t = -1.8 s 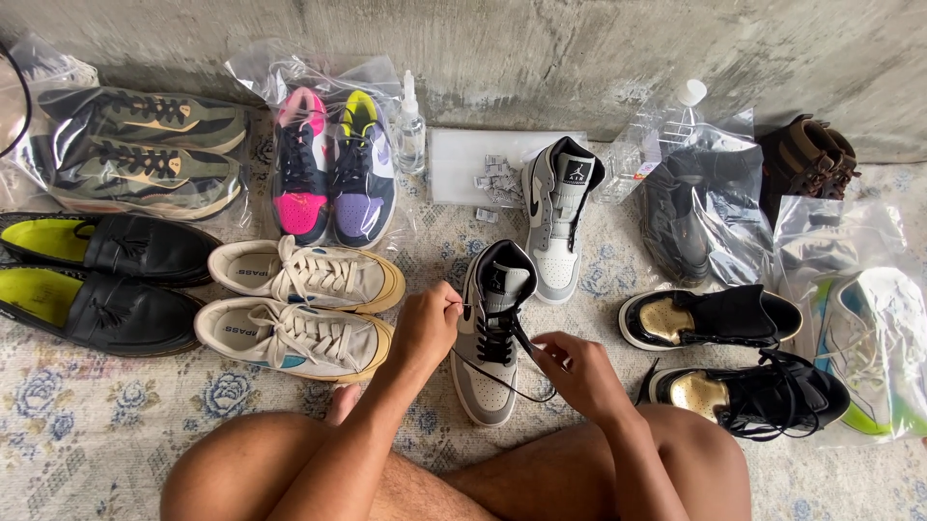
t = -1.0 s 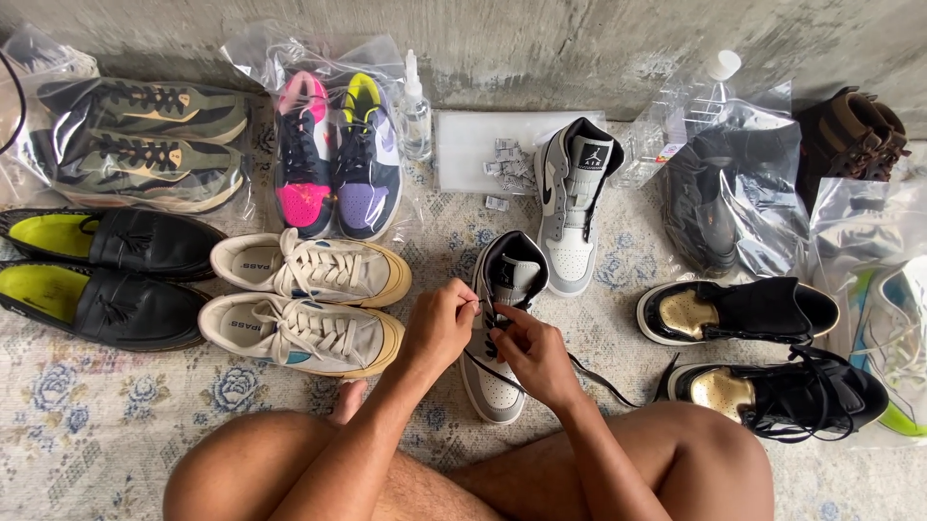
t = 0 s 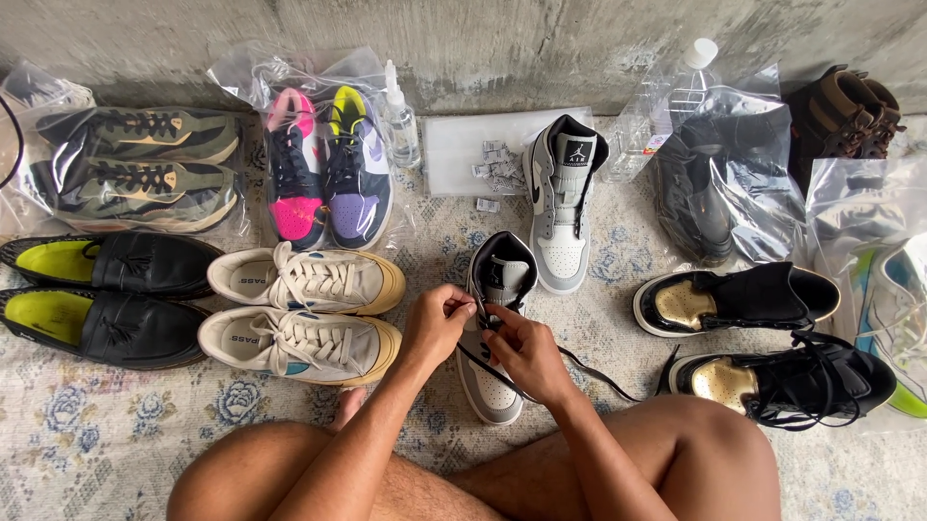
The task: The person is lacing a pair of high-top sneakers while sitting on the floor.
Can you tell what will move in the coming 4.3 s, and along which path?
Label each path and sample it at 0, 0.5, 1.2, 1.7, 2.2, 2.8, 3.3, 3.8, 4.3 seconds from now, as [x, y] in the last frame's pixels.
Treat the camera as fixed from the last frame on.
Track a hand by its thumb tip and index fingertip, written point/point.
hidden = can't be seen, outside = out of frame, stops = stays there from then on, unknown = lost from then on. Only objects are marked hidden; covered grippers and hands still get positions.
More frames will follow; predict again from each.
left hand: [469, 312]/[471, 305] [462, 310]/[468, 302] [480, 305]/[470, 297] [482, 306]/[471, 299] [480, 305]/[460, 293] [421, 276]/[410, 259] [488, 323]/[497, 302] [481, 319]/[489, 309] [483, 315]/[494, 292]
right hand: [491, 338]/[488, 310] [503, 322]/[493, 299] [495, 310]/[498, 308] [560, 319]/[559, 318] [663, 331]/[662, 329] [640, 335]/[639, 338] [619, 342]/[627, 334] [507, 313]/[506, 306] [521, 315]/[522, 313]

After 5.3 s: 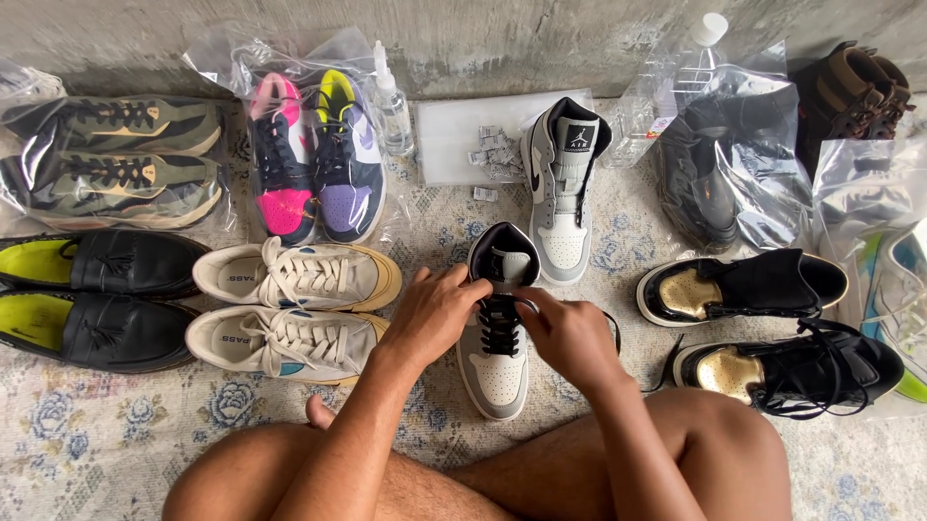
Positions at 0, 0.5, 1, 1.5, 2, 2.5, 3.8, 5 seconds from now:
left hand: [469, 302]/[484, 287] [475, 304]/[492, 284] [474, 309]/[491, 280] [484, 310]/[481, 281] [483, 310]/[488, 299] [481, 306]/[481, 285] [476, 306]/[462, 308] [503, 309]/[478, 315]
right hand: [524, 310]/[519, 296] [509, 307]/[512, 296] [514, 309]/[518, 306] [520, 311]/[526, 309] [520, 310]/[529, 313] [520, 309]/[528, 311] [480, 372]/[492, 393] [525, 306]/[532, 312]

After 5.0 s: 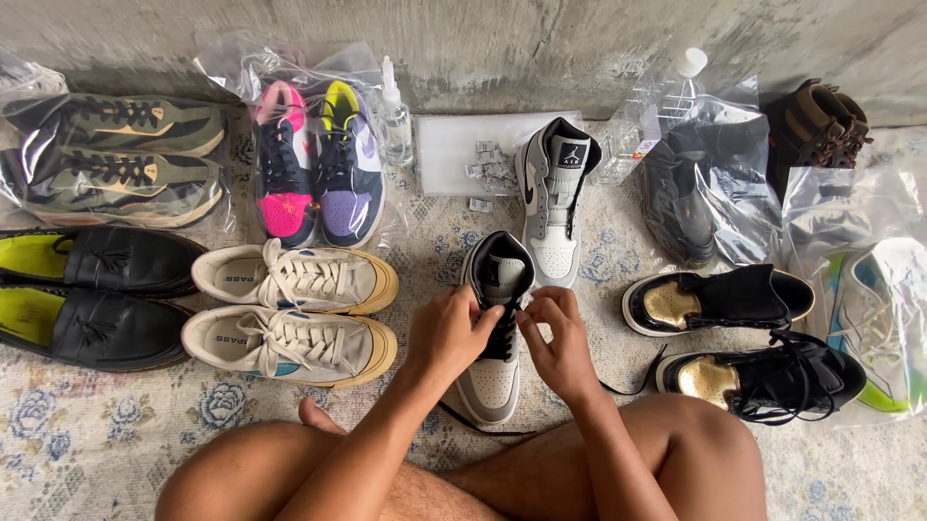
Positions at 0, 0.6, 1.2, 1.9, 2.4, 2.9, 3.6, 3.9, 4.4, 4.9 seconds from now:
black shoelace: [501, 336] [499, 341] [500, 336] [513, 417] outside outside [501, 335] [498, 334] stops
left hand: [498, 315]/[472, 321] [495, 326]/[490, 328] [486, 331]/[474, 345] [509, 385]/[506, 399] unknown
right hand: [519, 312]/[526, 318] [504, 310]/[499, 318] [522, 333]/[518, 350] [620, 376]/[602, 416] outside outside [511, 343]/[548, 325] [509, 333]/[521, 338] [521, 338]/[519, 339] [518, 342]/[510, 339]

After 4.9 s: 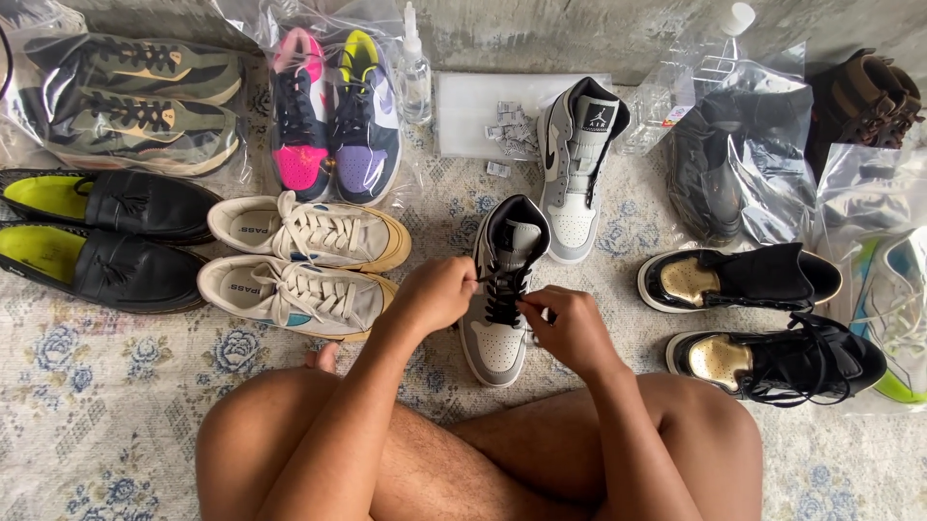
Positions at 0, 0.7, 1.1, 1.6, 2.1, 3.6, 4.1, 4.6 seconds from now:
black shoelace: [504, 298] [505, 300] [505, 306] [510, 318] [514, 317] [500, 302] [511, 304] [511, 308]
left hand: [468, 289]/[468, 298] [529, 400]/[518, 408] [501, 289]/[489, 305] [503, 286]/[496, 288] [504, 288]/[498, 295] [476, 370]/[478, 384] [499, 298]/[488, 313] [498, 292]/[491, 307]
right hand: [527, 310]/[519, 306] [503, 307]/[532, 311] [511, 305]/[518, 320] [514, 318]/[526, 311] [515, 310]/[531, 280] [511, 308]/[510, 318] [502, 331]/[512, 349] [487, 379]/[497, 387]

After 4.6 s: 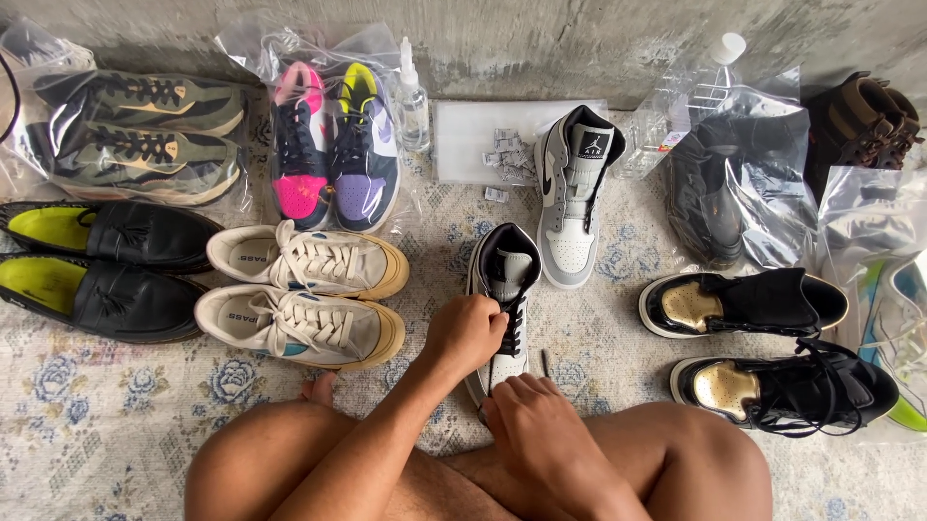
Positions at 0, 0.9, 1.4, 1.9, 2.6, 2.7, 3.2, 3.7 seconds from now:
black shoelace: [510, 333] [520, 352] [515, 360] [501, 318] [501, 327] stops
left hand: [497, 316]/[491, 331] [494, 321]/[494, 332] [506, 340]/[507, 348] [525, 394]/[520, 405] [476, 276]/[464, 277] [485, 259]/[474, 235] [479, 274]/[496, 254] [488, 275]/[485, 275]
right hand: [487, 406]/[498, 415] [779, 477]/[708, 467] [690, 294]/[707, 356] [514, 333]/[530, 346] [548, 267]/[549, 255] [516, 253]/[519, 232] [518, 277]/[508, 267] [520, 282]/[518, 274]

